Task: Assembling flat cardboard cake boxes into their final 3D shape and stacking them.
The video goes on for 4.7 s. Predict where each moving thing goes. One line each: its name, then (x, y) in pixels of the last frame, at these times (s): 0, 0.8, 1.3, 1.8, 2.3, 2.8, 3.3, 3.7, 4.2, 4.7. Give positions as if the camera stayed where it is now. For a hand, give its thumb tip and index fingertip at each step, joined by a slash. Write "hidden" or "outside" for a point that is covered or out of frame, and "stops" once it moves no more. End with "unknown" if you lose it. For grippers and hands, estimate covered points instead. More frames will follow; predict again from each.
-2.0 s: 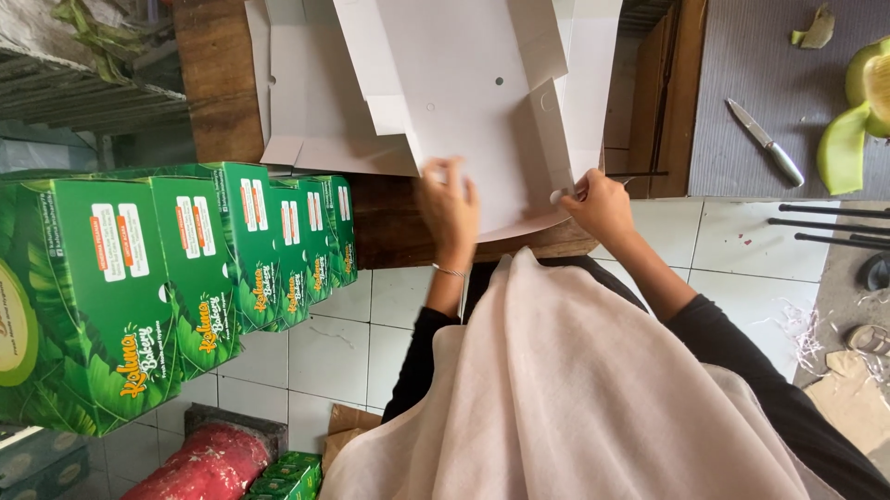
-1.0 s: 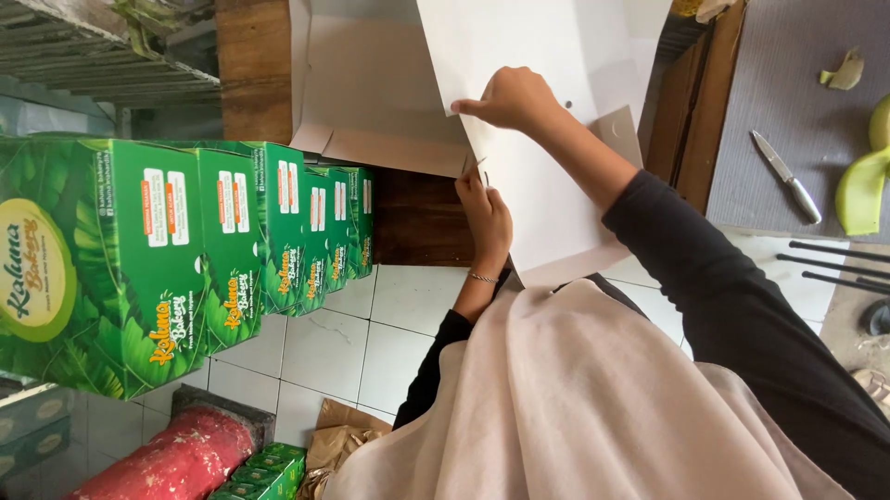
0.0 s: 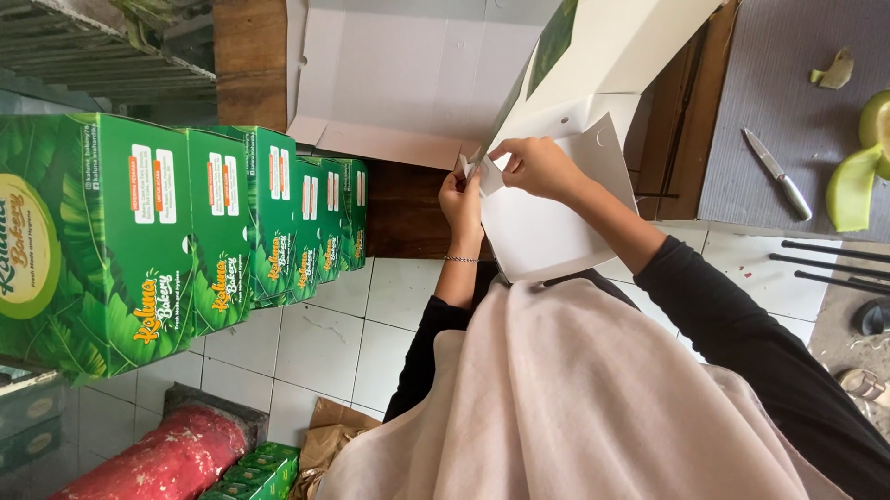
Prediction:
green cardboard cake box: (570, 125) (570, 127) (532, 130) (533, 132) (525, 133) (506, 114) (517, 101) (504, 97) (500, 104) (493, 106)
left hand: (480, 168)/(474, 171) (494, 184)/(473, 178) (479, 188)/(464, 184) (476, 191)/(464, 184) (473, 181)/(465, 178) (452, 173)/(442, 166) (465, 147)/(431, 142) (594, 115)/(572, 106) (549, 131)/(549, 118) (554, 145)/(556, 123)
right hand: (513, 180)/(496, 163) (487, 173)/(487, 168) (484, 176)/(476, 173) (487, 179)/(492, 167) (603, 136)/(632, 127) (593, 164)/(599, 146) (595, 155)/(603, 152) (584, 167)/(595, 134) (579, 155)/(588, 160) (571, 145)/(576, 152)

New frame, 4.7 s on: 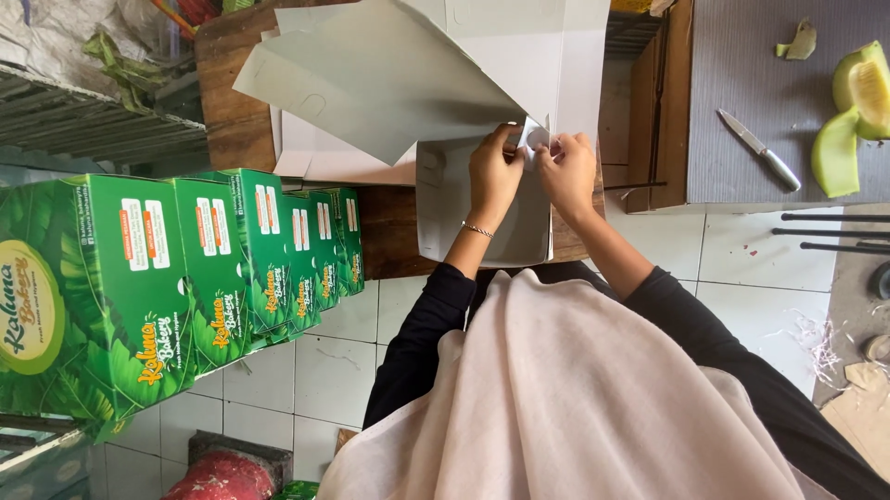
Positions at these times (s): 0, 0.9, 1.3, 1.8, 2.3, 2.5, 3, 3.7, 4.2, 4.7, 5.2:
green cardboard cake box: (459, 122) (468, 120) (481, 155) (480, 150) (481, 107) (482, 108) (484, 117) (485, 98) (497, 107) (522, 120) (539, 110)
left hand: (521, 152)/(519, 131) (534, 138)/(531, 128) (539, 143)/(536, 138) (530, 140)/(532, 130) (532, 140)/(535, 130) (535, 142)/(537, 131) (449, 108)/(430, 97) (382, 66)/(372, 36) (432, 76)/(426, 66) (445, 90)/(435, 81) (467, 102)/(455, 107)
right hand: (539, 150)/(546, 155) (556, 140)/(553, 140) (564, 145)/(568, 135) (545, 144)/(558, 121) (541, 137)/(553, 129) (545, 140)/(555, 130) (542, 146)/(544, 134) (610, 37)/(641, 8) outside/(460, 3) (466, 87)/(473, 74) (485, 118)/(490, 107)

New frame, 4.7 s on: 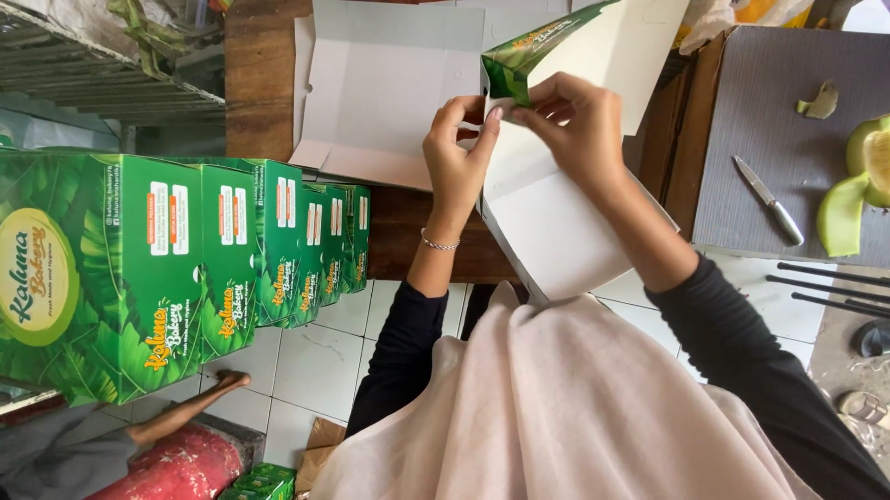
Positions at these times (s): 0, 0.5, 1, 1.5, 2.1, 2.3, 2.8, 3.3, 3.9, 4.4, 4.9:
green cardboard cake box: (570, 153) (590, 146) (596, 149) (598, 147) (588, 150) (556, 149) (538, 142) (524, 146) (508, 143) (502, 141) (517, 135)
left hand: (499, 112)/(489, 102) (519, 128)/(506, 131) (532, 133)/(516, 129) (529, 151)/(515, 118) (503, 135)/(500, 117) (457, 113)/(448, 102) (465, 92)/(441, 98) (498, 123)/(486, 124) (532, 151)/(516, 152) (520, 150)/(520, 130) (556, 151)/(553, 130)
right hand: (518, 112)/(528, 100) (534, 146)/(541, 136) (545, 148)/(551, 138) (538, 142)/(556, 109) (537, 128)/(535, 127) (576, 157)/(587, 154) (627, 133)/(623, 124) (606, 138)/(597, 111) (551, 145)/(557, 146) (555, 153)/(565, 143) (586, 147)/(597, 140)

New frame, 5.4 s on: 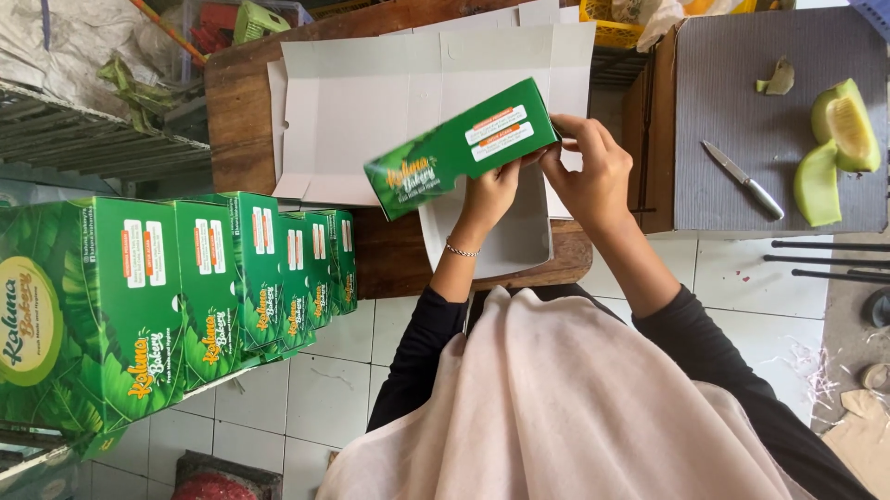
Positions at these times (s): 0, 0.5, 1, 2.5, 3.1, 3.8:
green cardboard cake box: (473, 160) (480, 148) (478, 140) (476, 156) (482, 157) (482, 163)
left hand: (514, 149)/(525, 135) (456, 202)/(452, 219) (405, 159)/(394, 146) (431, 170)/(407, 171) (438, 181)/(414, 194) (457, 202)/(423, 206)
right hand: (555, 140)/(551, 121) (566, 93)/(582, 84) (550, 125)/(553, 115) (524, 153)/(543, 137) (530, 154)/(555, 140) (528, 175)/(542, 167)

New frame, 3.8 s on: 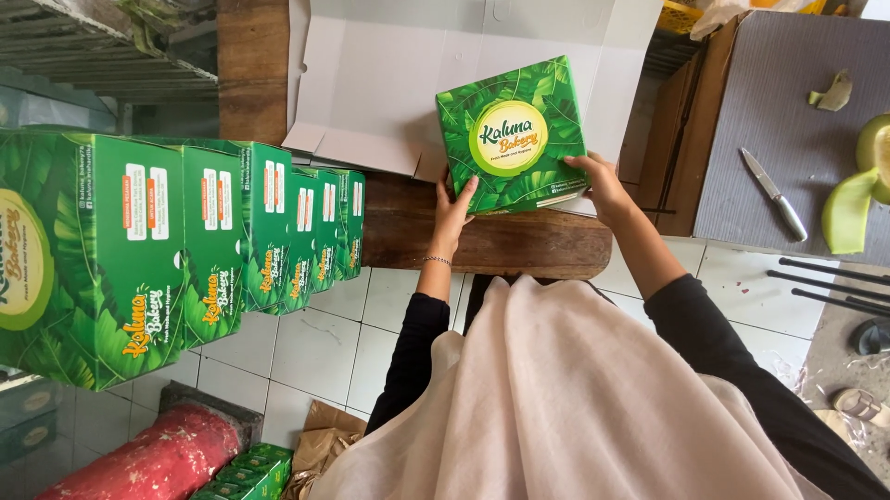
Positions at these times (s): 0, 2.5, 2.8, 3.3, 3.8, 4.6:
green cardboard cake box: (512, 133) (37, 282) stops
flat cardboard cake box blank: (424, 69) (424, 69) (424, 69) (424, 60) (438, 42) (426, 79)
left hand: (483, 172)/(443, 171) (247, 339)/(191, 351) (399, 194)/(398, 178) (466, 185)/(468, 173) (454, 188)/(461, 180) (458, 194)/(469, 194)
right hand: (561, 152)/(573, 147) (286, 57)/(290, 38) (466, 154)/(465, 135) (508, 194)/(505, 175) (520, 172)/(515, 167) (529, 178)/(531, 172)

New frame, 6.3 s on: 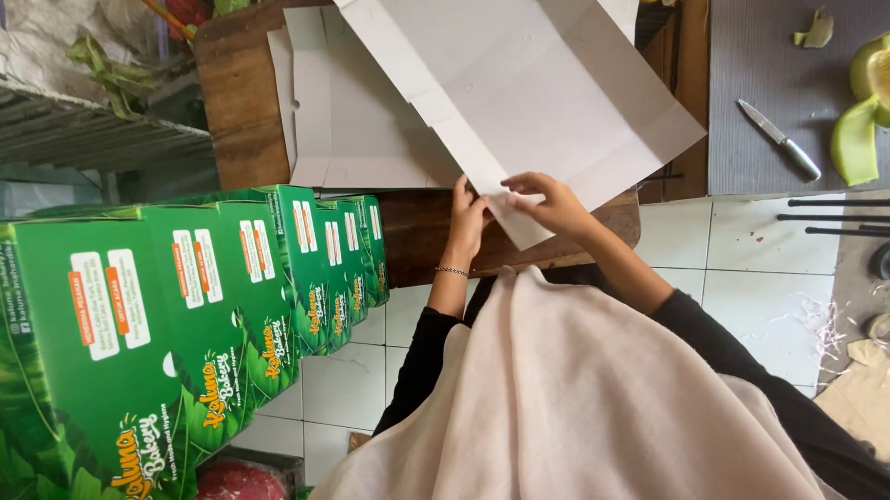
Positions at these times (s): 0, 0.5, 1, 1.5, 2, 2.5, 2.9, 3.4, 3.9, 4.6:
flat cardboard cake box blank: (515, 76) (508, 108) (513, 120) (520, 116) (518, 117) (520, 119) (539, 124) stops
left hand: (486, 195)/(465, 174) (473, 207)/(451, 191) (497, 210)/(468, 197) (500, 211)/(473, 195) (496, 210)/(474, 197) (498, 210)/(475, 197) (502, 220)/(473, 199) (494, 223)/(471, 202) (488, 218)/(469, 203) (484, 222)/(471, 204)
right hand: (512, 201)/(507, 181) (520, 244)/(523, 239) (512, 216)/(514, 208) (512, 210)/(516, 203) (512, 213)/(517, 205) (510, 222)/(513, 214) (504, 218)/(507, 202) (494, 213)/(496, 205) (494, 220)/(491, 212) (485, 216)/(486, 214)

